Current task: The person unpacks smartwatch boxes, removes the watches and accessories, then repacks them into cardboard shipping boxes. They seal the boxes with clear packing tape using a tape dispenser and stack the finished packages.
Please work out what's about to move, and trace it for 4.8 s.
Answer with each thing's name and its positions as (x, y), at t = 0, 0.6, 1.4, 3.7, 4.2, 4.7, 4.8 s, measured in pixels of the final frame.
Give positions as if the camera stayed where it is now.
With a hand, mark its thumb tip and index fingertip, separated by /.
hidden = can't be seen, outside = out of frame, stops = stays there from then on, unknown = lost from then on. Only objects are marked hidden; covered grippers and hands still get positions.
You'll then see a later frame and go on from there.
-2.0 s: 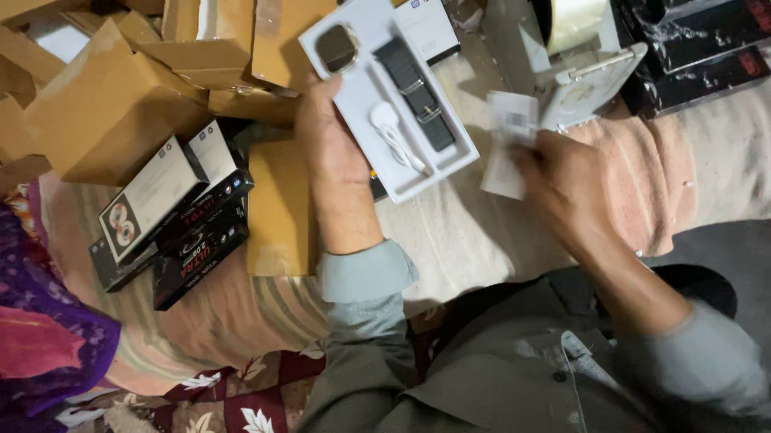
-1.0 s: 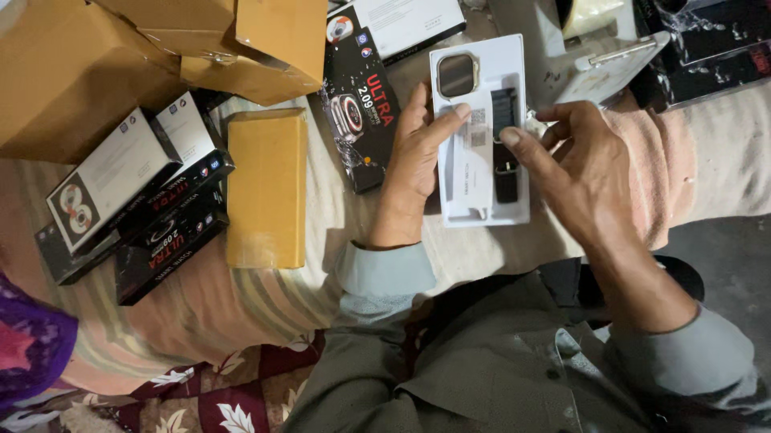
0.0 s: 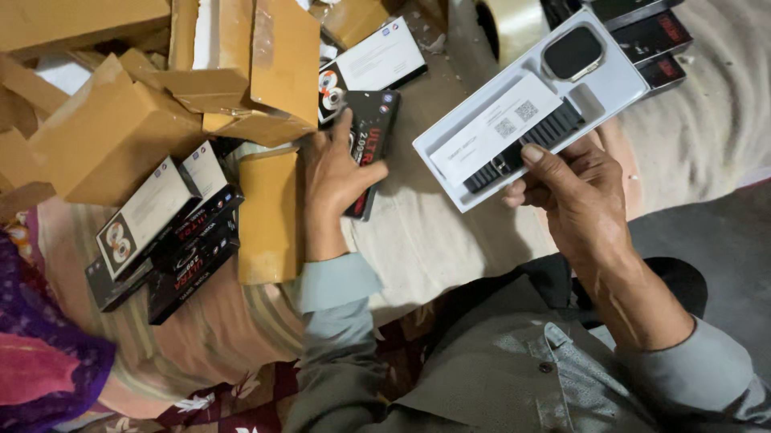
white tray with smartwatch and strap: (530, 111) (516, 124) hidden hidden hidden hidden hidden
white paper leaflet with QR codes: (495, 130) (478, 139) hidden hidden hidden hidden hidden
black ULTRA smartwatch box (lid): (365, 147) (460, 95) (530, 105) (467, 162) (607, 231) (583, 228) (586, 237)
flat brown cardboard shipping box: hidden hidden hidden outside (398, 121) (427, 121) (426, 119)
left hand: (383, 169)/(341, 108) (441, 138)/(461, 37) (493, 180)/(543, 28) outside (359, 103)/(351, 95) (451, 62)/(420, 69) (451, 60)/(423, 72)
right hand: (535, 150)/(524, 144) (518, 160)/(507, 154) (518, 160)/(502, 125) (510, 150)/(516, 130) (681, 201)/(672, 182) (673, 188)/(654, 171) (655, 168)/(631, 168)

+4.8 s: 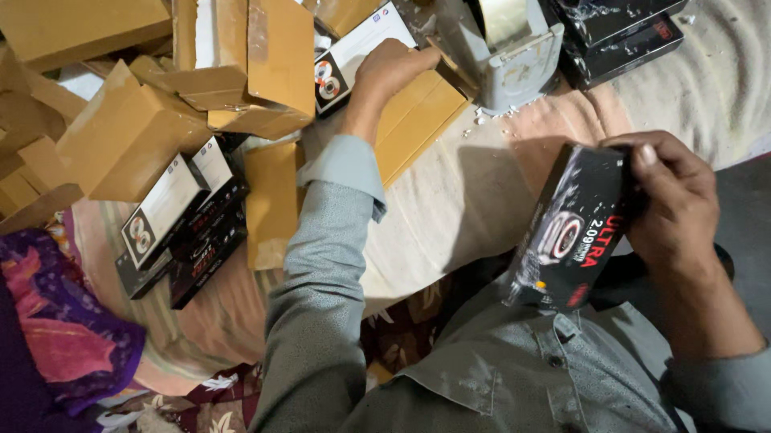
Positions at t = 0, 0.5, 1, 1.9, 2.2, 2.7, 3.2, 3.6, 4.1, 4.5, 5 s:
black ULTRA smartwatch box (lid): (572, 226) (537, 244) (556, 216) (565, 33) (556, 41) (462, 67) (501, 74) (505, 93) hidden hidden hidden
flat brown cardboard shipping box: (416, 118) (429, 106) (434, 104) (408, 118) (409, 116) (426, 94) (499, 124) (496, 133) (489, 133) (503, 136) (483, 133)
left hand: (434, 59)/(410, 73) (451, 27)/(417, 44) (442, 24)/(420, 48) (391, 31)/(402, 39) (404, 14)/(412, 37) (442, 44)/(422, 12) (455, 86)/(457, 70) (452, 86)/(454, 77) (452, 79)/(466, 78) (489, 122)/(462, 96) (501, 187)/(478, 101)
right hand: (638, 152)/(615, 154) (486, 162)/(463, 107) (508, 122)/(506, 100) (712, 34)/outside (698, 24)/(687, 14) (454, 115)/(498, 60) (530, 104)/(563, 76) (583, 74)/(583, 53) (558, 86)/(544, 78) (533, 132)/(545, 112) (631, 152)/(596, 116)

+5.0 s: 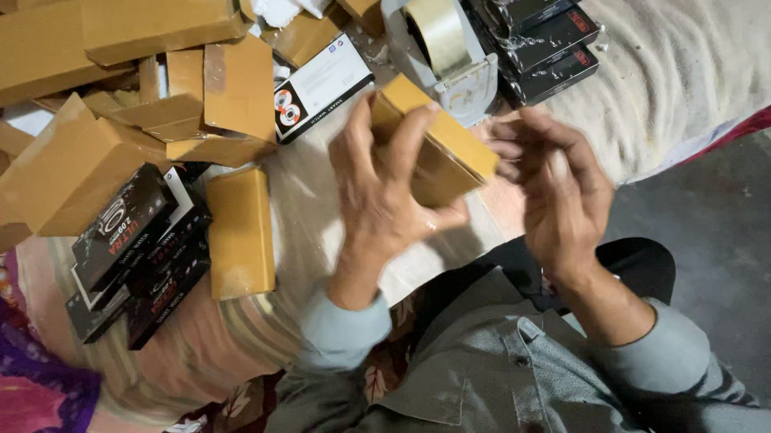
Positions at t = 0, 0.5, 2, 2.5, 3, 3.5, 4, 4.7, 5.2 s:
flat brown cardboard shipping box: (431, 144) (366, 153) (352, 150) (352, 150) (360, 154) (359, 157) (346, 148) (334, 139) (338, 137)
left hand: (454, 195)/(422, 114) (420, 160)/(415, 106) (462, 111)/(440, 129) (473, 118)/(456, 140) (450, 123)/(363, 91) (440, 177)/(419, 122) (401, 178)/(381, 137) (388, 175)/(332, 112) (392, 179)/(383, 135)
right hand: (561, 155)/(529, 125) (515, 64)/(512, 59) (465, 105)/(474, 102) (474, 131)/(479, 111) (512, 172)/(516, 107) (508, 184)/(501, 105) (417, 160)/(426, 98) (386, 154)/(412, 104) (399, 163)/(415, 97)

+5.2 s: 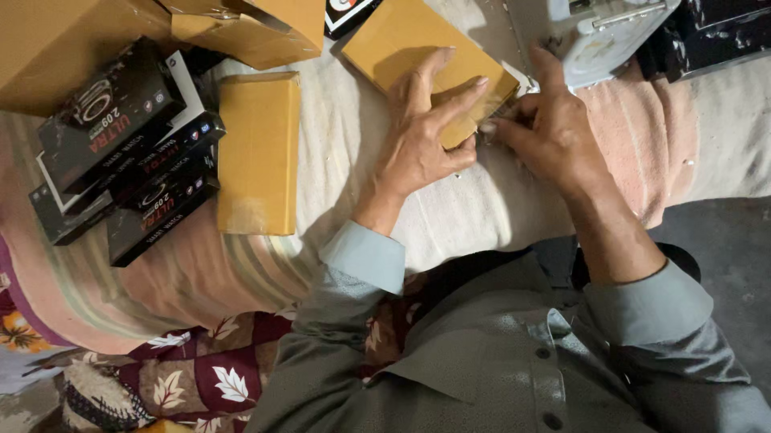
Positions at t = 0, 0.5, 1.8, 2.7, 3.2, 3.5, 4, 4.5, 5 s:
flat brown cardboard shipping box: (429, 70) (431, 63) (439, 77) (460, 106) (424, 92) (419, 96) (432, 100) (424, 94) (430, 80)
left hand: (468, 140)/(488, 82) (473, 146)/(482, 89) (477, 89)/(474, 38) (451, 100)/(357, 50) (354, 84)/(324, 78) (414, 86)/(353, 73) (416, 77)/(408, 63) (424, 143)/(388, 83) (427, 98)/(426, 43)
right hand: (488, 124)/(539, 39) (489, 126)/(492, 78) (478, 78)/(550, 10) (463, 112)/(575, 18) (502, 18)/outside (426, 73)/(492, 14) (416, 70)/(432, 50) (445, 142)/(449, 66) (443, 88)/(449, 22)

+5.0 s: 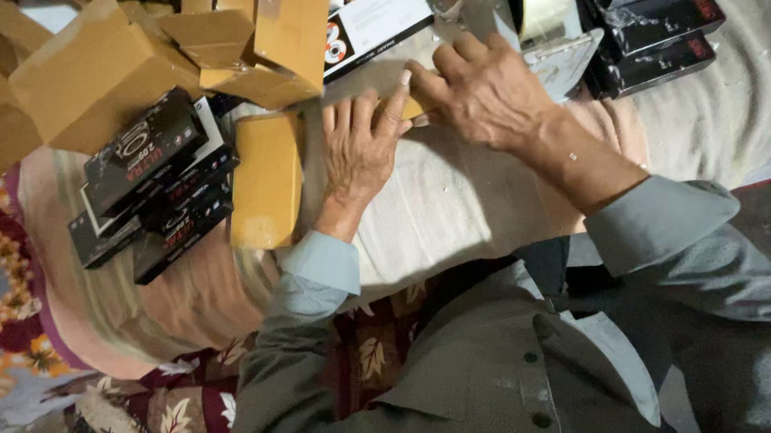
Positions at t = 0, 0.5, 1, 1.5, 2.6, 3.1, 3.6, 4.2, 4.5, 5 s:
flat brown cardboard shipping box: (410, 106) (392, 111) (393, 86) (393, 86) (407, 113) (415, 106) (408, 115) (409, 96) (413, 140) (414, 135)
left hand: (409, 122)/(404, 77) (390, 104)/(352, 83) (376, 74)/(356, 59) (402, 148)/(365, 100) (378, 96)/(367, 82) (382, 104)/(381, 88) (394, 113)/(366, 81) (390, 136)/(375, 91) (391, 97)/(362, 79) (403, 194)/(385, 117)
right hand: (423, 113)/(424, 60) (401, 101)/(445, 72) (402, 63)/(423, 26) (424, 136)/(430, 74) (440, 79)/(457, 62) (396, 98)/(398, 79) (415, 99)/(433, 62) (445, 117)/(452, 91) (417, 77)/(439, 64) (420, 195)/(418, 134)

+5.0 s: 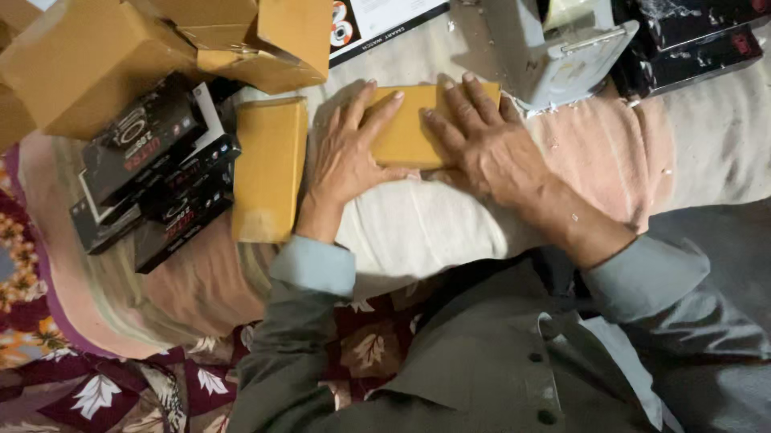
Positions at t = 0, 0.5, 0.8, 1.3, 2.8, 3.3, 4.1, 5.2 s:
flat brown cardboard shipping box: (424, 124) (408, 76) (414, 104) (402, 85) (410, 95) (408, 92) (433, 128) outside
left hand: (411, 186)/(394, 104) (414, 54)/(365, 55) (404, 56)/(372, 49) (417, 153)/(381, 61) (386, 75)/(368, 64) (376, 76)/(324, 67) (323, 95)/(346, 79) (444, 92)/(434, 106)
right hand: (429, 188)/(429, 123) (430, 26)/(467, 15) (410, 60)/(445, 14) (413, 138)/(419, 43) (432, 54)/(449, 34) (437, 62)/(475, 11) (496, 157)/(532, 99) outside

